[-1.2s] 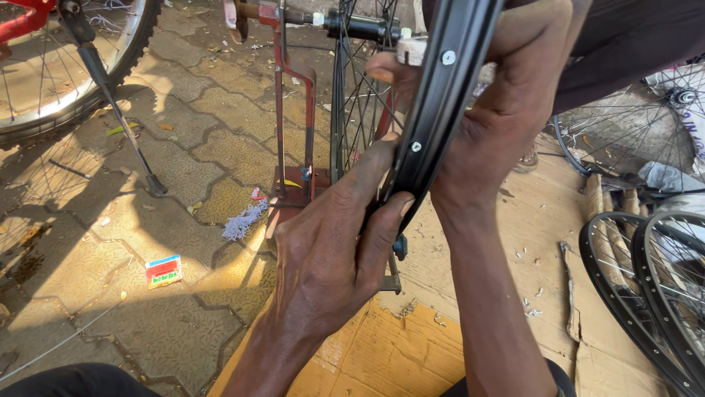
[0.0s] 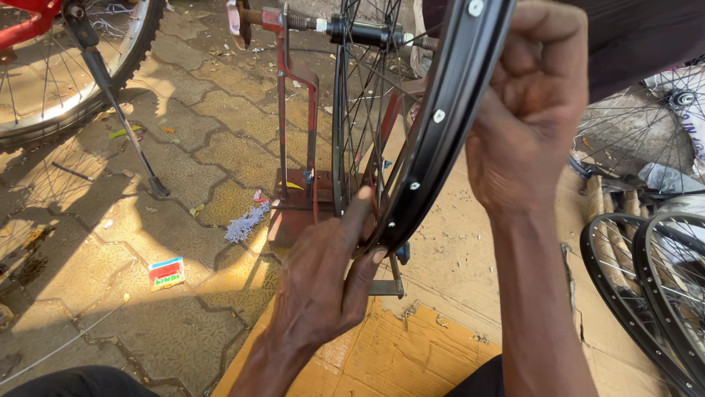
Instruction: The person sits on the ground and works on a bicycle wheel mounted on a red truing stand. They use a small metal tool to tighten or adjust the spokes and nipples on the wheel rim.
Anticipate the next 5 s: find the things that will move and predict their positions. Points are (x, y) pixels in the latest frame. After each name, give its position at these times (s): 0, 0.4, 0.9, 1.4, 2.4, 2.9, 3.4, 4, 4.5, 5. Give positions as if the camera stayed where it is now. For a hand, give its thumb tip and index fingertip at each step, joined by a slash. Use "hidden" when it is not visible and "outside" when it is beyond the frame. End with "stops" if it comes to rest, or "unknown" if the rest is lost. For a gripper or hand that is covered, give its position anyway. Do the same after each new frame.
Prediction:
black spoked bicycle wheel: (413, 105) (413, 94) (408, 91) (416, 83) (426, 73) (417, 79) (420, 83) (419, 79) (418, 77) (414, 80)
small round metal spoke wrench: hidden (420, 56) (421, 67) (428, 56) (428, 93) (431, 81) (433, 70) (437, 64) (434, 53) (432, 55)
left hand: (380, 238)/(364, 180) (405, 207)/(390, 139) (403, 199)/(391, 128) (402, 198)/(398, 130) (399, 223)/(394, 165) (398, 211)/(394, 150) (397, 222)/(388, 158) (399, 213)/(395, 146) (395, 215)/(390, 150) (404, 214)/(390, 141)
right hand: (449, 77)/(486, 42) (459, 68)/(428, 49) (391, 98)/(431, 38) (443, 74)/(489, 7) (399, 113)/(447, 116) (432, 123)/(474, 119) (446, 107)/(453, 58) (432, 81)/(441, 56) (409, 64)/(472, 80) (435, 78)/(457, 34)

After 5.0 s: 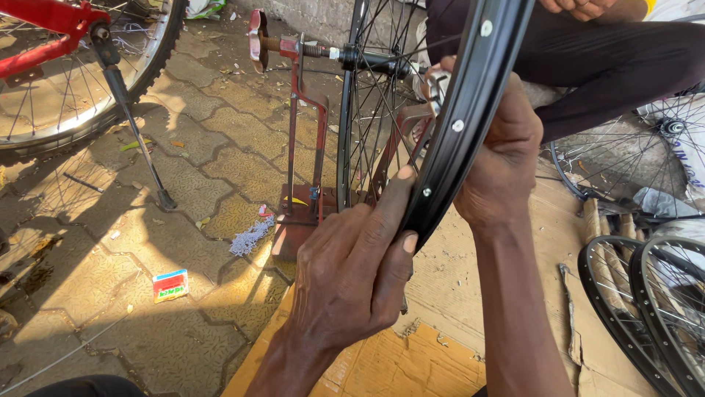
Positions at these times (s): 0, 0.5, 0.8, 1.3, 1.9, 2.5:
small round metal spoke wrench: (437, 89) (439, 95) (447, 78) (436, 107) (435, 91) (430, 108)
right hand: (441, 109)/(460, 72) (436, 117)/(450, 75) (407, 78)/(458, 106) (415, 128)/(459, 119) (447, 122)/(445, 86) (418, 122)/(444, 74)

